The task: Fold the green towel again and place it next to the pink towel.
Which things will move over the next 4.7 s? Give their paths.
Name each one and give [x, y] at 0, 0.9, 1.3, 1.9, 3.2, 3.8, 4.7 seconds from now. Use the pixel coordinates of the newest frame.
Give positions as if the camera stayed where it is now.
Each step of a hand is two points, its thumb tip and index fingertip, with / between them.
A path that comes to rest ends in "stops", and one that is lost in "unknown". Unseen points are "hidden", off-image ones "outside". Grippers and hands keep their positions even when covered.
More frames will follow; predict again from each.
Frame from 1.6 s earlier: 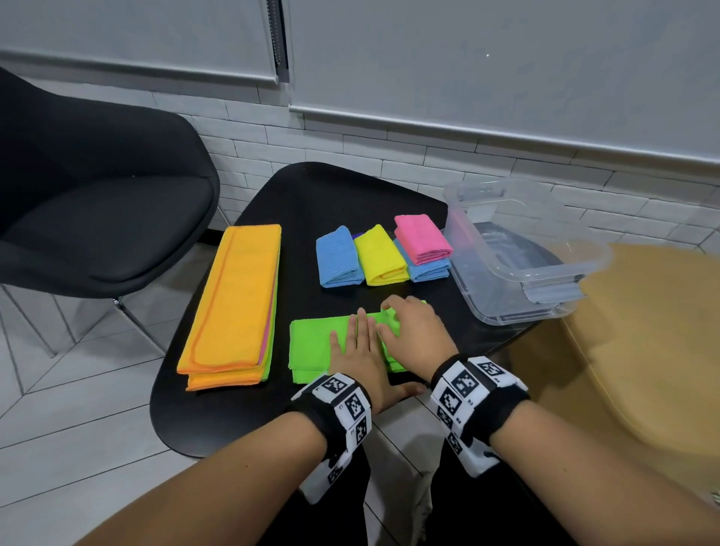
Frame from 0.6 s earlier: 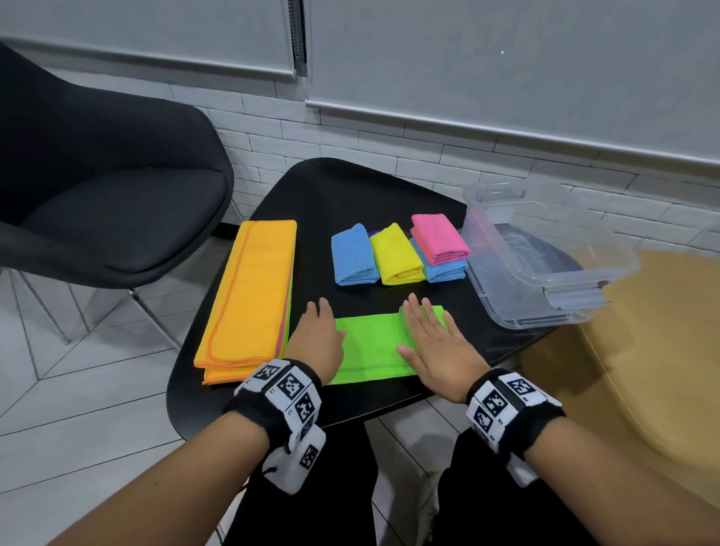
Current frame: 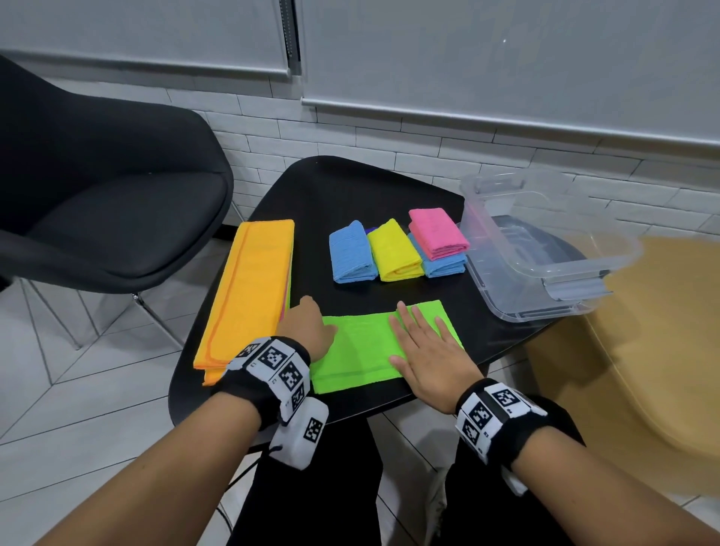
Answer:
green towel: [377, 346] [404, 338] [407, 337] [400, 342] [393, 325] [396, 328] [397, 256]
left hand: [333, 323]/[313, 314] [386, 312]/[398, 307] [383, 356]/[395, 337] [377, 414]/[389, 339] [378, 312]/[365, 300] [380, 315]/[373, 313] [379, 250]/[373, 243]
right hand: [393, 354]/[393, 314] [399, 374]/[415, 313] [408, 416]/[403, 310] [415, 395]/[407, 329] [379, 335]/[398, 299] [375, 358]/[400, 300] [414, 265]/[429, 258]

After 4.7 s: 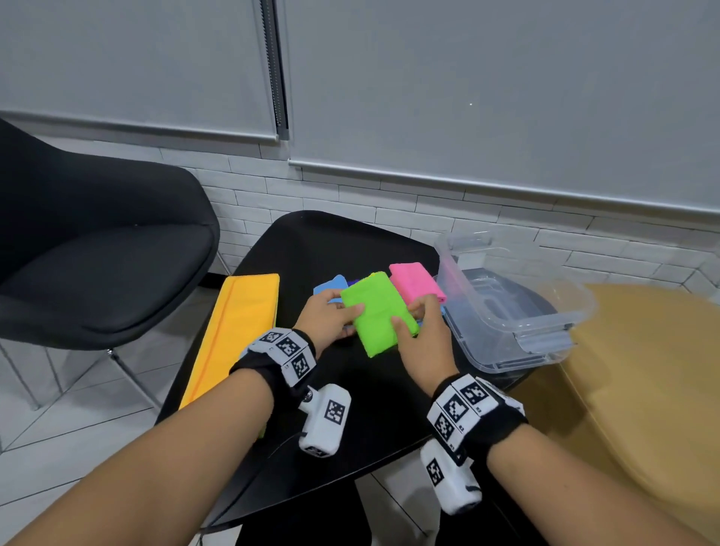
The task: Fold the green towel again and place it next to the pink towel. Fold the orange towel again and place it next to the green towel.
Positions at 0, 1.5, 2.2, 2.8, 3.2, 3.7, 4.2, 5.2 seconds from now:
green towel: [379, 312] [382, 295] stops
orange towel: [235, 334] [235, 334] [235, 334] [235, 334] [241, 343] [239, 346] [278, 354] [366, 394]
left hand: [362, 306]/[356, 299] [379, 301]/[375, 287] [371, 285]/[374, 269] [253, 328]/[260, 313] [196, 390]/[212, 377] [182, 387]/[206, 380] [202, 367]/[231, 356] [379, 439]/[350, 386]
right hand: [395, 320]/[409, 314] [385, 321]/[385, 312] [385, 331]/[389, 295] [306, 355]/[305, 312] [257, 398]/[238, 379] [233, 408]/[235, 387] [326, 369]/[315, 354] [461, 395]/[450, 364]

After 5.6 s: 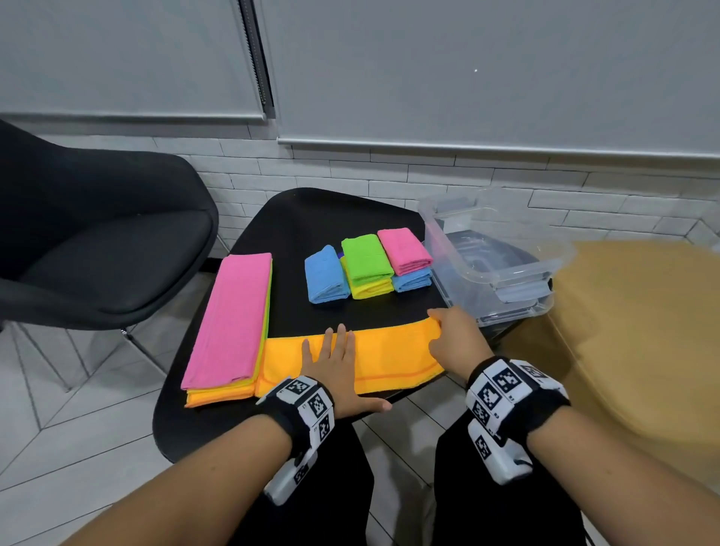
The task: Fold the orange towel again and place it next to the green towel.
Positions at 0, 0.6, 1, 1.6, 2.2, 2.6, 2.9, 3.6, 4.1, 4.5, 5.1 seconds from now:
orange towel: [354, 360] [332, 366] [333, 367] [340, 365] [344, 362] [348, 363] [348, 361] [349, 360] [350, 359] [358, 356] [375, 354]
left hand: [391, 404]/[350, 330] [391, 402]/[348, 331] [392, 403]/[346, 330] [389, 401]/[347, 330] [296, 350]/[277, 318] [301, 353]/[286, 338] [297, 347]/[278, 329] [288, 356]/[279, 338] [300, 348]/[288, 319] [312, 352]/[318, 336] [353, 335]/[378, 317]
right hand: [440, 341]/[430, 307] [376, 351]/[357, 324] [375, 334]/[362, 320] [360, 356]/[375, 323] [372, 344]/[377, 312] [366, 366]/[376, 322] [366, 366]/[377, 321] [368, 365]/[376, 321] [368, 366]/[376, 323] [366, 367]/[377, 322] [368, 392]/[389, 325]

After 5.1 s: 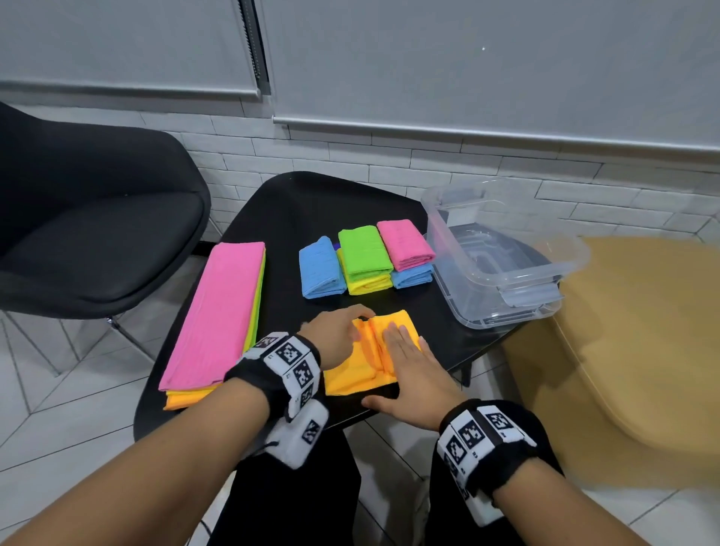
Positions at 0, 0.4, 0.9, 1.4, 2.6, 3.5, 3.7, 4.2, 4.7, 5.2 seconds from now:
orange towel: [370, 353] [370, 356] [374, 371] [371, 371] [369, 344] [369, 351] [366, 358] [328, 270] [316, 248] [320, 257]
left hand: [347, 336]/[374, 317] [345, 373]/[360, 351] [345, 425]/[370, 355] [347, 425]/[360, 357] [357, 329]/[343, 308] [354, 343]/[346, 321] [356, 351]/[343, 335] [299, 222]/[302, 251] [304, 238]/[302, 238] [314, 249]/[309, 256]
right hand: [362, 398]/[386, 325] [365, 416]/[371, 325] [391, 444]/[379, 349] [395, 438]/[379, 365] [385, 350]/[384, 323] [355, 378]/[375, 321] [358, 385]/[370, 322] [337, 279]/[354, 260] [323, 256]/[336, 240] [323, 261]/[325, 233]

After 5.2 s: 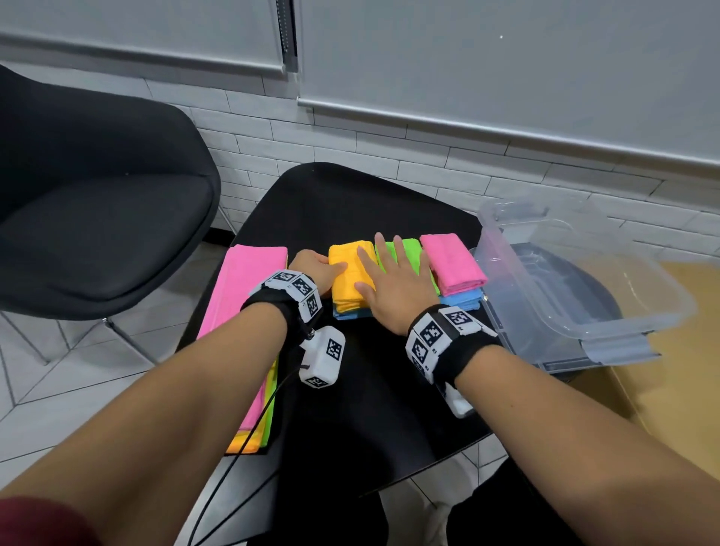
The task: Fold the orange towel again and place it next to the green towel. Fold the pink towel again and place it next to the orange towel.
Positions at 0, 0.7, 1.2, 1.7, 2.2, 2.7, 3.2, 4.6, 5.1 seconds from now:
pink towel: [236, 326] [236, 326] [236, 326] [236, 326] [240, 326] [277, 331] [421, 378] [390, 388] [391, 391]
left hand: [347, 262]/[340, 269] [350, 271]/[328, 268] [339, 246]/[315, 253] [211, 316]/[199, 318] [182, 399]/[179, 367] [294, 399]/[306, 382] [426, 407]/[437, 392] [437, 444]/[398, 364] [362, 413]/[371, 356]
right hand: [360, 280]/[362, 246] [365, 292]/[366, 262] [403, 284]/[377, 242] [294, 367]/[282, 339] [249, 406]/[235, 408] [332, 352]/[338, 373] [525, 386]/[505, 351] [445, 400]/[425, 373] [415, 420]/[430, 363]

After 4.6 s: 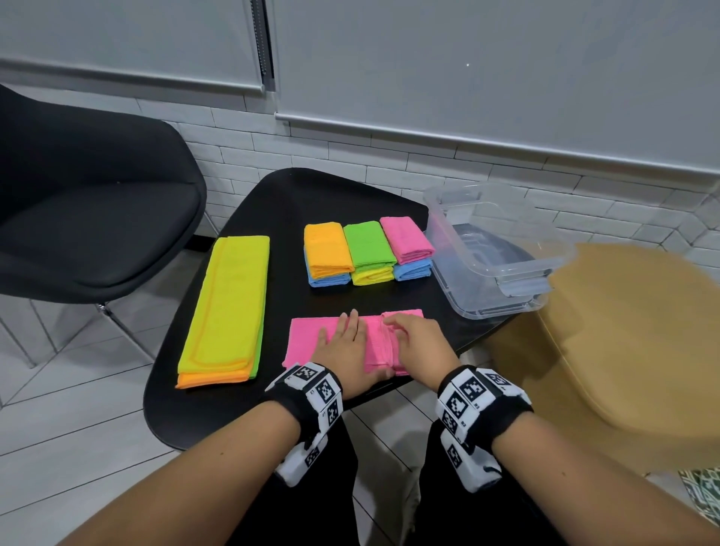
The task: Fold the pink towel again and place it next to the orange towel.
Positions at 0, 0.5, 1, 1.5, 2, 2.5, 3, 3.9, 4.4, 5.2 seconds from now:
pink towel: [359, 342] [360, 345] [358, 344] [363, 343] [379, 338] [386, 335] [379, 332] stops
left hand: [393, 370]/[362, 315] [333, 353]/[341, 310] [318, 345]/[300, 323] [318, 334]/[300, 324] [360, 315]/[346, 290] [350, 325]/[381, 328] [380, 375]/[391, 348] [372, 385]/[375, 330] [365, 317]/[352, 327] [368, 304]/[351, 314]
right hand: [398, 334]/[383, 317] [374, 348]/[388, 313] [374, 345]/[386, 302] [368, 362]/[382, 311] [378, 377]/[401, 295] [382, 387]/[395, 312] [389, 346]/[390, 307] [405, 383]/[389, 315] [398, 333]/[408, 333] [371, 349]/[389, 310]

